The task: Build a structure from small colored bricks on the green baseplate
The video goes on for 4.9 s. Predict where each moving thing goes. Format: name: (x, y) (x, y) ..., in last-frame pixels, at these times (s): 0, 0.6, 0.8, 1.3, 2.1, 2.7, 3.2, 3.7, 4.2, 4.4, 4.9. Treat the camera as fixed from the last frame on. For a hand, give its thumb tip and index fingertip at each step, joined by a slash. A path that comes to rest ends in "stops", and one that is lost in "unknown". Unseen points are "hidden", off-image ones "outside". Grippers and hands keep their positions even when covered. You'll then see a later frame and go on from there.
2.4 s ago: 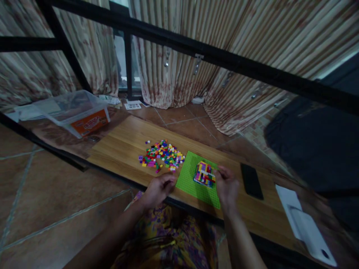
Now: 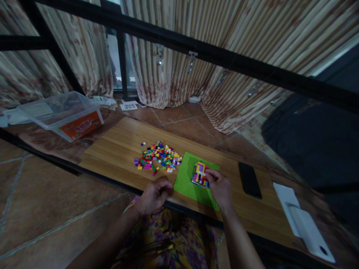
small white brick: hidden hidden hidden hidden hidden (174, 168) (178, 170) (208, 175) (206, 173) stops
right hand: (207, 173)/(204, 172) (206, 172)/(203, 172) (206, 172)/(205, 172) (206, 171)/(207, 170) (208, 174)/(208, 172) (176, 171)/(173, 168) (180, 173)/(176, 168) (211, 176)/(209, 174) (208, 174)/(206, 172) stops

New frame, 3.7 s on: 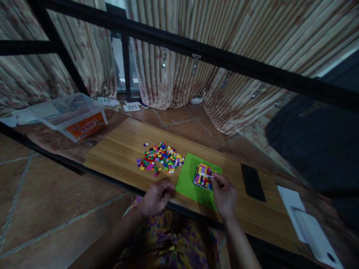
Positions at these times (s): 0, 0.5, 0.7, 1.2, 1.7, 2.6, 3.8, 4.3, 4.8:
small yellow brick: hidden hidden hidden hidden hidden (160, 170) hidden (208, 179) (208, 175)
left hand: (170, 193)/(175, 193) (169, 193)/(175, 192) (169, 193)/(175, 192) (168, 193)/(175, 192) (170, 192)/(175, 192) (170, 202)/(176, 203) (170, 199)/(176, 201) stops
right hand: (213, 177)/(211, 175) (210, 175)/(208, 174) (211, 175)/(208, 174) (210, 174)/(210, 172) (210, 174)/(213, 171) (164, 172)/(158, 170) (165, 173)/(161, 175) (209, 181)/(206, 180) (209, 176)/(209, 173)

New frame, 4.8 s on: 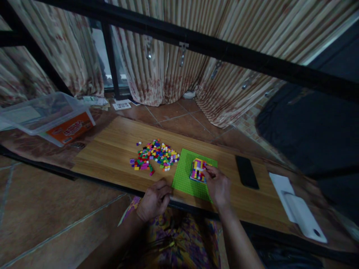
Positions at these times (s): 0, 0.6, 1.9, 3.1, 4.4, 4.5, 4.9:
left hand: (168, 195)/(173, 197) (168, 194)/(173, 197) (149, 185)/(154, 177) (147, 173)/(146, 155) (153, 165)/(150, 157) (153, 164)/(152, 158) (151, 162)/(152, 162)
right hand: (205, 170)/(205, 167) (206, 169)/(208, 167) (203, 179)/(203, 176) (160, 162)/(156, 159) (170, 162)/(168, 161) stops

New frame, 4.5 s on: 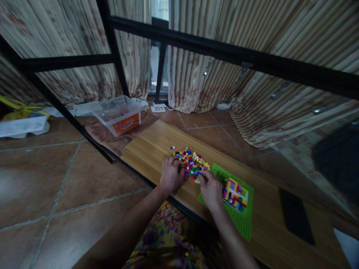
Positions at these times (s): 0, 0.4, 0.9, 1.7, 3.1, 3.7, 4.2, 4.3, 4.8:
small blue brick: (199, 173) (198, 173) (248, 185) (243, 184) hidden hidden hidden hidden hidden
right hand: (201, 175)/(198, 173) (200, 174)/(197, 172) (250, 188)/(249, 184) (245, 186)/(241, 183) (250, 187)/(246, 182) (198, 170)/(194, 167) (194, 168)/(192, 169) (195, 168)/(192, 169) (223, 181)/(219, 179)

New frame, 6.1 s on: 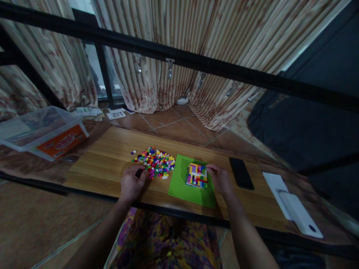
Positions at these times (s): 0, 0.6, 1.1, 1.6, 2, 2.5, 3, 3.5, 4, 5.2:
small purple brick: hidden hidden hidden hidden hidden (168, 171) (194, 171) (202, 169) (202, 169) hidden
right hand: (208, 168)/(204, 168) (208, 169)/(206, 168) (187, 176)/(182, 173) (172, 171)/(168, 169) (169, 172)/(165, 171) (169, 173)/(166, 173) (196, 172)/(192, 170) (205, 170)/(202, 171) (204, 170)/(202, 171) (203, 166)/(201, 167)

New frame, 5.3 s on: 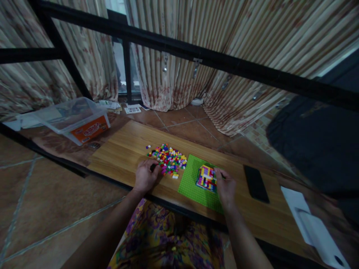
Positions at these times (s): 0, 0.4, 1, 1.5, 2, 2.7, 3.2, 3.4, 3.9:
small blue brick: hidden hidden hidden (173, 167) (177, 169) (222, 175) (219, 174) (219, 174) hidden
right hand: (217, 170)/(213, 170) (200, 166)/(196, 163) (178, 165)/(176, 165) (174, 168)/(172, 166) (178, 169)/(176, 169) (223, 176)/(222, 176) (220, 175)/(218, 174) (220, 176)/(220, 174) (220, 170)/(216, 172)

